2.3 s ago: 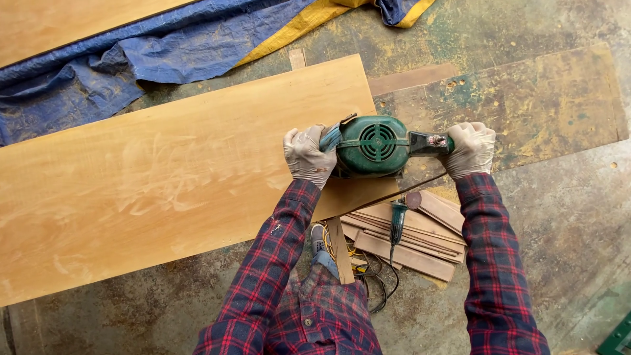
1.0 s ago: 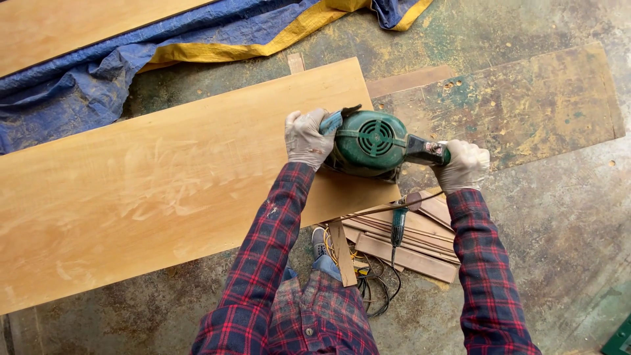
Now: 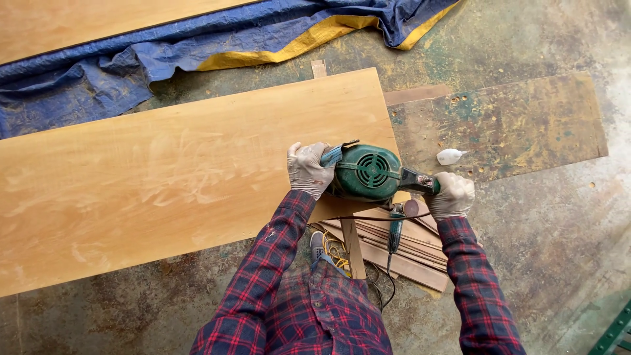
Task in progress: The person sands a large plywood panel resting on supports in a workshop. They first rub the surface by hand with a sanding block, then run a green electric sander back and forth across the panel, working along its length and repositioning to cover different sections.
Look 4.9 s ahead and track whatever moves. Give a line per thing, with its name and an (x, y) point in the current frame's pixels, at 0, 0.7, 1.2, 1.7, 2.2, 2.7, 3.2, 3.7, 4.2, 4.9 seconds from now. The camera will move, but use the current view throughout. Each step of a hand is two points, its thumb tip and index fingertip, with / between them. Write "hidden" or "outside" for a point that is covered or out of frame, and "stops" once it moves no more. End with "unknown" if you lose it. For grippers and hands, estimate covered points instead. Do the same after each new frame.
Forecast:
green electric sander: (370, 175) (335, 172) (286, 167) (285, 172) (307, 158) (297, 161) (261, 172) (253, 164) (246, 152) (238, 167)
blue-handled putty knife: (337, 152) (298, 154) (246, 146) (250, 136) (275, 119) (264, 124) (219, 142) (209, 139) (201, 127) (193, 143)
left hand: (336, 153)/(329, 152) (300, 156)/(293, 156) (248, 148)/(240, 148) (251, 141)/(245, 145) (271, 126)/(265, 127) (263, 127)/(257, 128) (219, 145)/(214, 148) (207, 143)/(203, 146) (199, 130)/(195, 133) (191, 146)/(188, 148)
right hand: (420, 178)/(435, 183) (395, 169)/(405, 172) (339, 171)/(354, 158) (340, 185)/(347, 172) (362, 175)/(367, 166) (354, 176)/(358, 167) (323, 175)/(322, 164) (316, 165)/(313, 152) (306, 145)/(305, 136) (302, 158)/(299, 149)

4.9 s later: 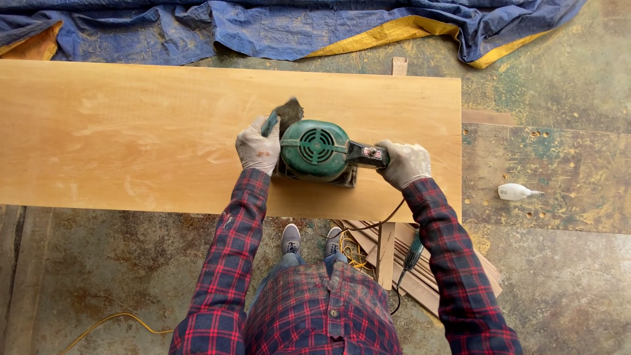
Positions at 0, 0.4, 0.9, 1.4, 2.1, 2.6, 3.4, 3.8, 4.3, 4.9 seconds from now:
green electric sander: (315, 151) (365, 159) (390, 163) (362, 178) (343, 176) (391, 168) (454, 177) (458, 172) (456, 169) (447, 185)
blue-handled putty knife: (281, 116) (334, 125) (366, 125) (330, 145) (310, 144) (365, 132) (435, 138) (442, 134) (438, 131) (422, 153)
left hand: (279, 120)/(274, 120) (329, 131)/(326, 125) (361, 130)/(357, 127) (330, 148)/(323, 148) (309, 144)/(301, 148) (363, 133)/(355, 134) (432, 145)/(423, 142) (437, 140)/(429, 137) (434, 138)/(426, 136) (420, 157)/(415, 154)
right hand: (378, 158)/(379, 149) (422, 172)/(425, 159) (444, 185)/(450, 171) (417, 190)/(423, 177) (403, 186)/(407, 172) (445, 187)/(452, 173) (500, 198)/(514, 190) (501, 193)/(516, 187) (502, 188)/(517, 184) (499, 196)/(507, 190)

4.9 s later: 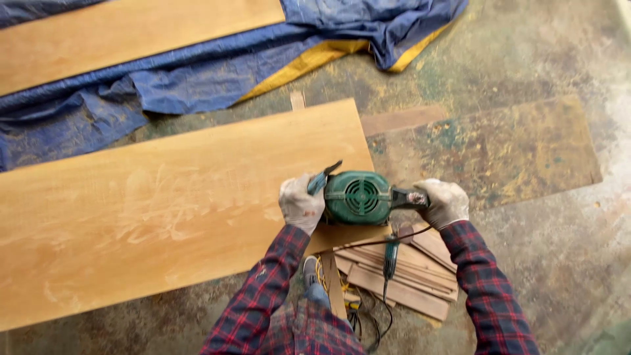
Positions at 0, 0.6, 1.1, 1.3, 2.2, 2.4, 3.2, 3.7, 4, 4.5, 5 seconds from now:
green electric sander: (359, 198) (335, 154) (327, 134) (324, 138) (296, 175) (291, 180) (308, 194) (359, 182) (378, 182) (378, 180) (365, 191)
blue-handled putty knife: (323, 176) (302, 130) (296, 105) (291, 109) (257, 149) (253, 154) (269, 169) (329, 152) (348, 152) (344, 153) (327, 161)
left hand: (323, 180)/(318, 178) (301, 137)/(295, 134) (295, 108)/(287, 110) (289, 112)/(283, 113) (254, 156)/(248, 154) (251, 163)/(245, 161) (267, 176)/(262, 174) (325, 156)/(319, 158) (342, 158)/(338, 158) (338, 159)/(336, 157) (323, 167)/(317, 164)
right hand: (413, 194)/(417, 187) (389, 153)/(393, 148) (379, 139)/(386, 134) (376, 143)/(385, 138) (349, 177)/(358, 172) (343, 181)/(353, 177) (365, 192)/(373, 189) (403, 190)/(417, 183) (418, 193)/(435, 183) (422, 187)/(434, 178) (411, 207)/(429, 206)

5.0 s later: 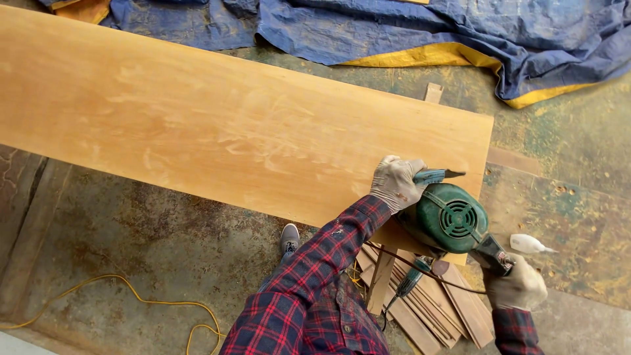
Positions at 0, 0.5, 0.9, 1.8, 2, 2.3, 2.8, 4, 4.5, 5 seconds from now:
green electric sander: (451, 219) (391, 195) (344, 177) (249, 141) (258, 145) (277, 162) (279, 155) (264, 143) (278, 128) (280, 156)
blue-handled putty knife: (438, 176) (376, 150) (325, 136) (222, 105) (232, 108) (252, 124) (251, 116) (235, 110) (252, 93) (248, 123)
left hand: (431, 178)/(425, 173) (373, 153)/(366, 150) (323, 138)/(314, 136) (221, 103)/(216, 107) (230, 107)/(225, 112) (250, 124)/(244, 125) (249, 116)/(244, 117) (234, 113)/(227, 111) (249, 97)/(244, 96) (247, 127)/(240, 124)
right hand: (481, 253)/(500, 261) (429, 227)/(447, 236) (389, 208)/(402, 217) (305, 160)/(315, 162) (305, 171)/(319, 163) (315, 200)/(331, 188) (334, 182)/(340, 181) (320, 162)/(326, 161) (329, 150)/(335, 148) (336, 178)/(344, 174)

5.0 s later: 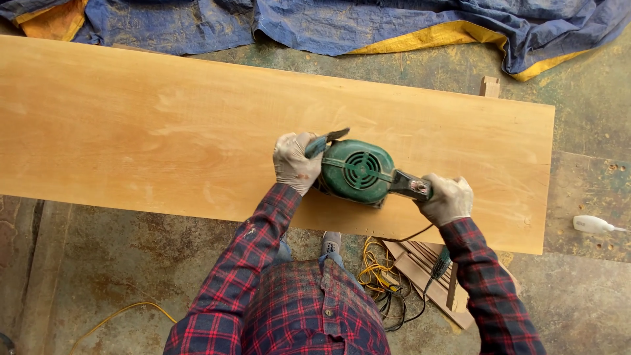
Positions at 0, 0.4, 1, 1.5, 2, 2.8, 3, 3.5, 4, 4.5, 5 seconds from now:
green electric sander: (358, 173) (401, 176) (447, 191) (418, 189) (360, 179) (219, 187) (197, 196) (244, 197) (293, 206) (191, 191) (159, 180)
blue-handled putty knife: (325, 141) (369, 147) (417, 165) (384, 161) (317, 152) (159, 142) (139, 152) (188, 152) (241, 169) (135, 149) (92, 138)
left hand: (324, 145)/(316, 142) (363, 155)/(360, 141) (409, 172)/(403, 164) (380, 164)/(373, 160) (318, 153)/(308, 154) (156, 145)/(160, 152) (133, 155)/(136, 160) (184, 158)/(186, 156) (236, 175)/(235, 175) (128, 153)/(130, 153) (85, 142)/(90, 144)
right hand: (413, 188)/(423, 185) (450, 193)/(464, 186) (486, 211)/(503, 207) (459, 209)/(478, 205) (407, 197)/(423, 186) (276, 201)/(285, 193) (260, 208)/(268, 200) (305, 212)/(312, 205) (348, 223)/(358, 212) (252, 204)/(262, 197) (222, 203)/(232, 183)

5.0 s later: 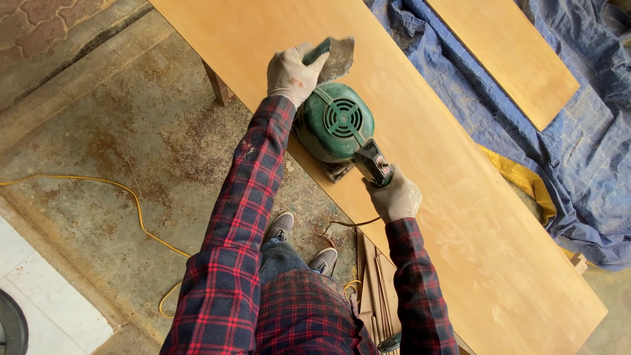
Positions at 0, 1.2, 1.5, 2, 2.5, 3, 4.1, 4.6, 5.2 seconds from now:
green electric sander: (337, 124) (448, 266) (438, 256) (388, 210) (349, 139) (308, 115) (362, 203) (402, 228) (480, 293)
blue-handled putty knife: (330, 54) (447, 221) (438, 211) (383, 158) (344, 79) (303, 54) (369, 147) (416, 175) (496, 252)
left hand: (326, 53)/(319, 56) (437, 220)/(435, 216) (428, 212)/(426, 207) (378, 165)/(372, 161) (339, 80)/(335, 78) (297, 52)/(294, 48) (365, 141)/(361, 138) (417, 171)/(408, 164) (494, 252)/(494, 245)
right hand: (363, 180)/(382, 172) (458, 305)/(473, 297) (451, 296)/(470, 290) (410, 255)/(425, 250) (374, 189)/(389, 186) (354, 170)/(359, 171) (390, 268)/(396, 263) (425, 292)/(427, 292) (489, 339)/(499, 340)

